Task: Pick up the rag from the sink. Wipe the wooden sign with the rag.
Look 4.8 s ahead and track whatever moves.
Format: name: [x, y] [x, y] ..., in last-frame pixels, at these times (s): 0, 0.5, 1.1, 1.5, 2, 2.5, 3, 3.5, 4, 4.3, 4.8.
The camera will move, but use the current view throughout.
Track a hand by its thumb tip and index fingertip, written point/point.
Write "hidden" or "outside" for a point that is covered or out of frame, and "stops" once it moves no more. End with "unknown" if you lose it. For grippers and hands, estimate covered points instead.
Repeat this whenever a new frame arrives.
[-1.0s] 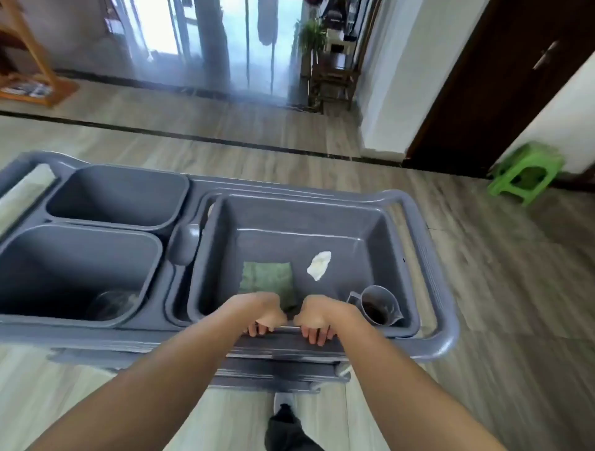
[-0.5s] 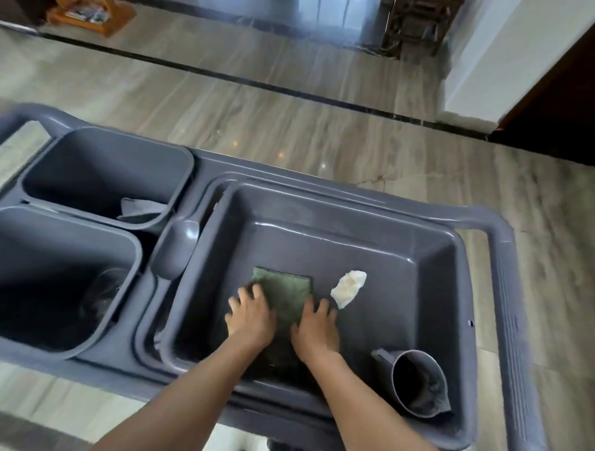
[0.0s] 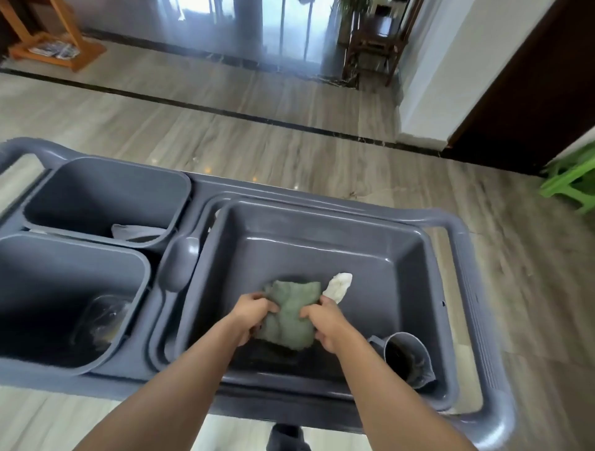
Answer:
green rag: [289, 313] outside hidden hidden hidden hidden hidden hidden hidden hidden hidden
left hand: [276, 313]/[280, 303] [401, 423]/[419, 393] unknown
right hand: [300, 316]/[296, 300] outside/[447, 437] unknown

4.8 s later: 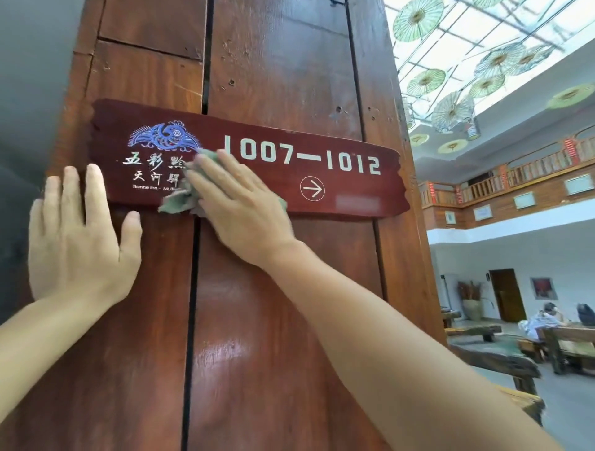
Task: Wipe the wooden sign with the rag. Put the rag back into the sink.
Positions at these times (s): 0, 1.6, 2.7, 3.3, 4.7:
green rag: [193, 189] outside hidden hidden hidden
left hand: [129, 210]/[85, 164] outside/[23, 435] unknown
right hand: [211, 199]/[202, 175] [13, 419]/outside unknown

